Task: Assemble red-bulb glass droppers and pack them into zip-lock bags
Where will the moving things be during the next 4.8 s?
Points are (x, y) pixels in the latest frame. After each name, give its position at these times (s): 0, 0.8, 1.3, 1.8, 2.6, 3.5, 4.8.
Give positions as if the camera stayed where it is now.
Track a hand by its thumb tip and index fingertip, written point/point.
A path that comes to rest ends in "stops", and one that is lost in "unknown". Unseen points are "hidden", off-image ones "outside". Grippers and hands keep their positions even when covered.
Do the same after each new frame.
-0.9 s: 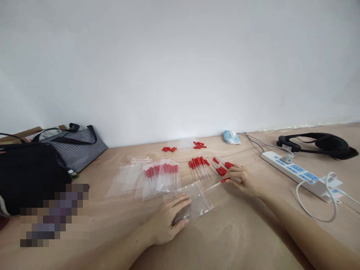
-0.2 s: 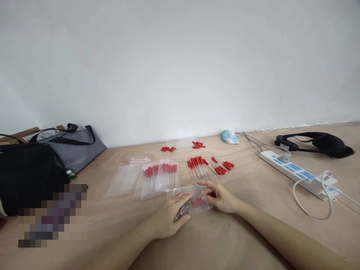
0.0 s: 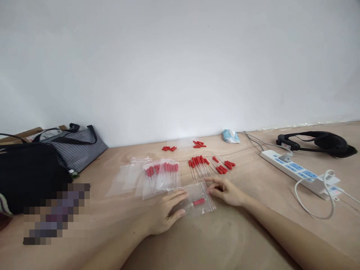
red-bulb glass dropper: hidden (216, 159) (213, 180) (191, 200) stops
red-bulb glass dropper: hidden hidden hidden hidden (212, 166) (193, 198) (193, 197)
red-bulb glass dropper: hidden hidden hidden hidden hidden (210, 167) (214, 179)
left hand: (183, 213)/(190, 197) (178, 220)/(186, 203) (177, 219)/(183, 195) (178, 219)/(185, 197) (178, 220)/(187, 204) (177, 219)/(184, 193) (178, 220)/(188, 204)
right hand: (209, 191)/(203, 181) (214, 161)/(217, 152) (215, 176)/(215, 175) (202, 193)/(204, 199) (215, 151)/(215, 154) (201, 192)/(201, 199) (213, 174)/(217, 172)

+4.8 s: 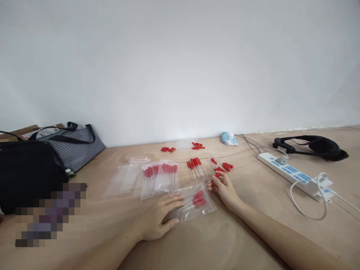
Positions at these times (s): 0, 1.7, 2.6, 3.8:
clear zip-lock bag: (192, 203) hidden (192, 203) (171, 212)
red-bulb glass dropper: (212, 180) (191, 200) hidden hidden
red-bulb glass dropper: (202, 169) (207, 161) (203, 188) hidden
right hand: (212, 175)/(215, 173) (207, 166)/(207, 158) (205, 187)/(210, 185) (199, 190)/(199, 181)

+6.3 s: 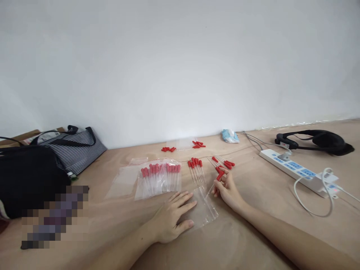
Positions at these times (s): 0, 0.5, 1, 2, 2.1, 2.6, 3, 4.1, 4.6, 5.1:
clear zip-lock bag: (196, 209) (198, 203) stops
red-bulb glass dropper: (214, 184) (210, 193) (203, 203) (201, 207) stops
red-bulb glass dropper: hidden hidden hidden hidden (228, 166) (228, 182) (217, 188) (199, 200) (200, 203) (200, 203)
red-bulb glass dropper: hidden hidden hidden hidden hidden (208, 169) (208, 169) (208, 169) (207, 170) (221, 169)
left hand: (193, 224)/(198, 203) (198, 216)/(202, 192) (189, 219)/(195, 203) (183, 217)/(192, 205) (183, 217)/(193, 205) (182, 215)/(190, 203) (182, 215)/(190, 200) (183, 217)/(193, 203) (185, 217)/(194, 206) (185, 220)/(192, 206)
right hand: (214, 179)/(219, 170) (214, 192)/(216, 190) (214, 198)/(213, 199) (222, 167)/(222, 169) (226, 164)/(226, 167) (240, 175)/(240, 176) (226, 182)/(229, 182) (210, 207)/(210, 198) (210, 172)/(212, 174) (222, 171)/(224, 174)

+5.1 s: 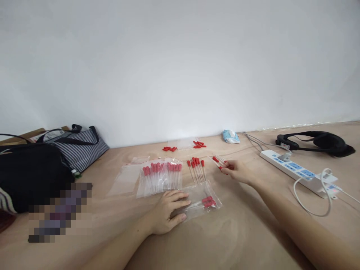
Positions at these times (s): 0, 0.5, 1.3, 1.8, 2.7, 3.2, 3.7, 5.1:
red-bulb glass dropper: (220, 168) (232, 185) (218, 187) (198, 198) (199, 200) (199, 200) hidden hidden
red-bulb glass dropper: (204, 169) (204, 169) (204, 169) (204, 169) (203, 166) (219, 179) (203, 195) (197, 197)
red-bulb glass dropper: hidden hidden hidden hidden hidden (201, 168) (201, 168) (209, 163)
left hand: (185, 218)/(192, 205) (185, 218)/(193, 204) (185, 217)/(192, 198) (185, 218)/(193, 198) (185, 211)/(193, 202) (186, 214)/(192, 201) (186, 214)/(191, 196) (186, 215)/(193, 200)
right hand: (222, 171)/(223, 174) (241, 187)/(241, 187) (225, 188)/(224, 187) (202, 189)/(204, 189) (204, 168)/(205, 164) (217, 176)/(225, 171) (206, 195)/(205, 192) (206, 163)/(206, 157)

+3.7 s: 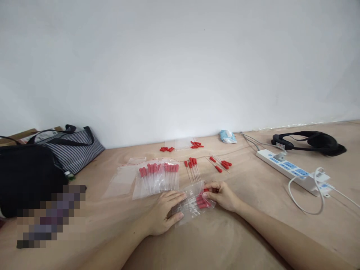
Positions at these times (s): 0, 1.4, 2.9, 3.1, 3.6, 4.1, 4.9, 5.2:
clear zip-lock bag: (193, 202) (195, 203) (194, 202) (193, 207) (165, 204) (151, 183) (147, 200) (141, 201)
clear zip-lock bag: hidden hidden hidden hidden hidden (127, 176) (153, 178) (187, 200)
red-bulb glass dropper: (197, 168) (206, 163) (193, 196) (191, 200) hidden hidden hidden hidden
red-bulb glass dropper: hidden hidden (204, 170) (204, 170) (204, 170) (204, 170) (212, 170) (213, 180)
left hand: (182, 215)/(188, 197) (182, 216)/(190, 201) (181, 216)/(190, 201) (182, 220)/(190, 206) (172, 196)/(169, 186) (133, 170)/(126, 168) (148, 182)/(156, 174) (184, 208)/(189, 196)
right hand: (203, 195)/(202, 193) (203, 163)/(204, 157) (200, 190)/(202, 190) (205, 203)/(202, 198) (192, 187)/(193, 187) (208, 176)/(208, 174) (211, 165)/(213, 157) (214, 174)/(218, 171)

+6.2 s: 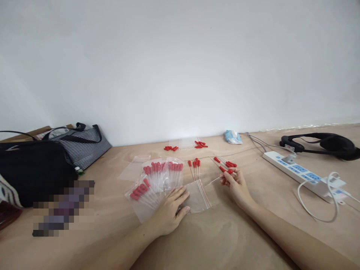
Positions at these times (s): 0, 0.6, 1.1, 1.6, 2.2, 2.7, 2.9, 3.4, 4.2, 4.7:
red-bulb glass dropper: (220, 177) (202, 192) (197, 199) (196, 205) stops
red-bulb glass dropper: hidden hidden (197, 168) (197, 168) (199, 163) (221, 180) (212, 180) (195, 205) stops
red-bulb glass dropper: hidden hidden hidden hidden hidden (199, 169) (199, 169) (199, 169) (218, 172) (204, 188)
left hand: (188, 209)/(191, 193) (188, 207)/(192, 191) (189, 208)/(194, 194) (183, 213)/(188, 202) (183, 215)/(184, 208) (184, 215)/(190, 201) (184, 215)/(189, 197) (184, 214)/(191, 197) (185, 216)/(191, 201) (184, 213)/(189, 187)
right hand: (225, 171)/(229, 172) (204, 193)/(208, 190) (201, 199)/(201, 206) (206, 211)/(205, 205) (195, 157)/(197, 161) (228, 166)/(228, 169) (222, 172)/(222, 173) (202, 193)/(208, 205) (220, 158)/(220, 157) (209, 181)/(213, 181)

